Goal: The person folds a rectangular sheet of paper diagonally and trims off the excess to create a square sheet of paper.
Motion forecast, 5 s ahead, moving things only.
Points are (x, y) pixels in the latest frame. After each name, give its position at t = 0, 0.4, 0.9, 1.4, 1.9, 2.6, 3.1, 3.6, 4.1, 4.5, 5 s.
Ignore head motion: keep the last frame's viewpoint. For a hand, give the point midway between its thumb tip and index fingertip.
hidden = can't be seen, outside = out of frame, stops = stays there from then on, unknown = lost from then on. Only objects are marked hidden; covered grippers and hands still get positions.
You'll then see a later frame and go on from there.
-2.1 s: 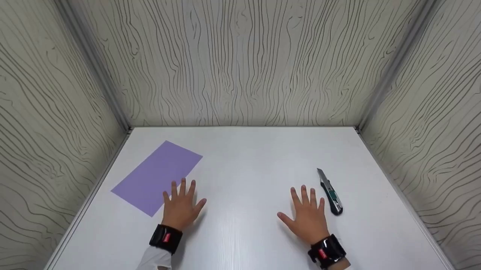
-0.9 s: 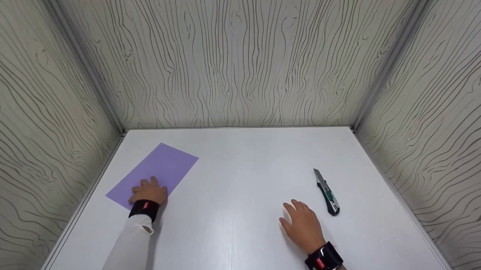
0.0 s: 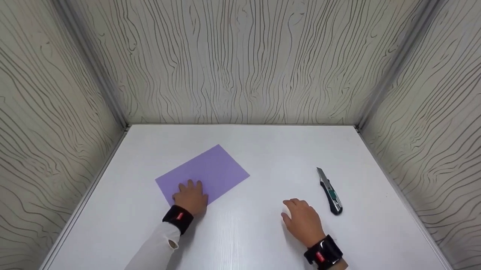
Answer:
purple sheet of paper: (202, 177) (225, 187) (243, 201) (248, 209) (249, 209) (248, 207) (246, 203) (246, 202) (246, 195) stops
left hand: (208, 196) (227, 203) (238, 214) (238, 217) (245, 214) (247, 233) (240, 220) (238, 216) (238, 215) stops
right hand: (289, 215) (280, 214) (272, 220) (267, 232) (267, 234) (267, 231) (268, 226) (273, 223) (286, 206) stops

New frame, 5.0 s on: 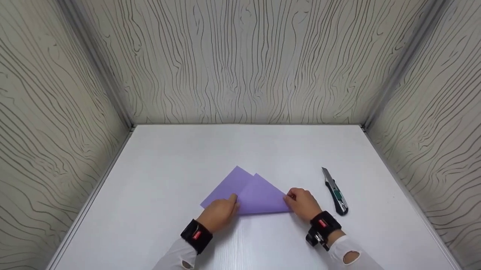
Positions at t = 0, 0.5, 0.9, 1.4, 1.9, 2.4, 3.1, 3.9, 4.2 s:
left hand: (243, 211) (248, 208) (255, 206) (261, 203) (261, 204) (261, 205) (263, 208) stops
right hand: (291, 206) (290, 205) (289, 205) (290, 204) (291, 205) (301, 209) (301, 207) (267, 207) (267, 209)

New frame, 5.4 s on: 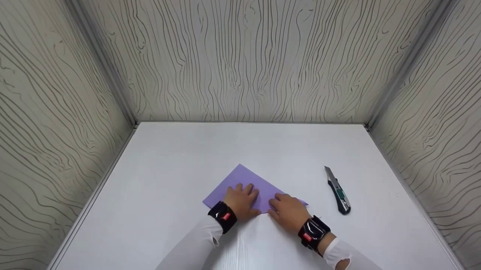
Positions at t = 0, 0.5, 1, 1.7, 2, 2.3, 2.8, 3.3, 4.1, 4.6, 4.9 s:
left hand: (265, 206) (265, 206) (264, 207) (254, 211) (253, 215) (256, 227) (255, 235) (257, 232) (267, 229) (267, 229) (265, 221)
right hand: (275, 213) (268, 207) (273, 209) (277, 210) (277, 209) (278, 209) (278, 209) (277, 210) (279, 221) (283, 224) (283, 223)

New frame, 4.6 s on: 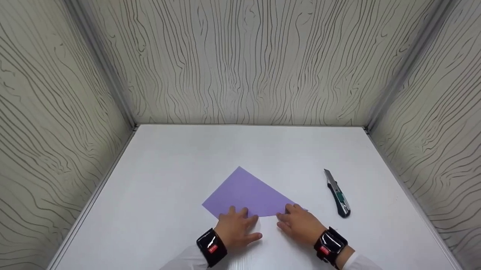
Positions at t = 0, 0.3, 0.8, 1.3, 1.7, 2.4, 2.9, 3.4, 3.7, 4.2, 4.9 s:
purple sheet of paper: (250, 197) (250, 198) (250, 197) (250, 198) (250, 198) (250, 197) (250, 198) (250, 197) (250, 197) (250, 197) (260, 197)
left hand: (266, 232) (265, 224) (265, 211) (266, 211) (266, 212) (266, 212) (266, 212) (266, 212) (266, 212) (247, 211) (248, 207)
right hand: (283, 227) (282, 226) (282, 227) (284, 228) (290, 227) (295, 227) (297, 226) (302, 227) (301, 227) (302, 228) (297, 245)

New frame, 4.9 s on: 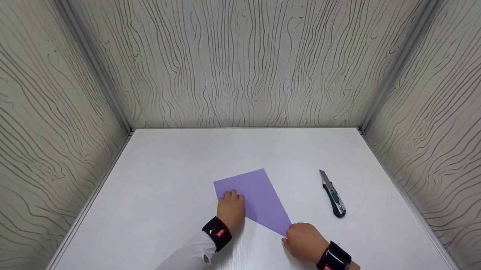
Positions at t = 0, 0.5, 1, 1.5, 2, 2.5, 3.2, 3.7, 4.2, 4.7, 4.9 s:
purple sheet of paper: (256, 199) (261, 203) (263, 203) (263, 204) (262, 204) (262, 203) (272, 191) (273, 188) (273, 189) (275, 195) (276, 196)
left hand: (244, 209) (263, 216) (266, 217) (265, 216) (263, 214) (262, 212) (244, 185) (253, 186) (253, 187) (249, 192) (247, 192)
right hand: (293, 247) (288, 244) (279, 201) (276, 198) (274, 199) (275, 192) (289, 182) (297, 176) (290, 187) stops

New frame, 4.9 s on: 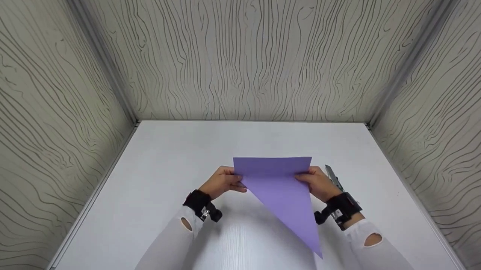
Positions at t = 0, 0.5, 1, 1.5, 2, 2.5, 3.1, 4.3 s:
purple sheet of paper: (281, 190) (285, 196) (282, 201) (280, 197) (277, 196) (275, 197) (276, 197) (271, 196)
left hand: (252, 185) (251, 182) (250, 180) (254, 180) (260, 182) (266, 182) (270, 181) (263, 183)
right hand: (297, 180) (299, 180) (302, 180) (295, 180) (290, 181) (286, 182) (275, 181) (279, 185)

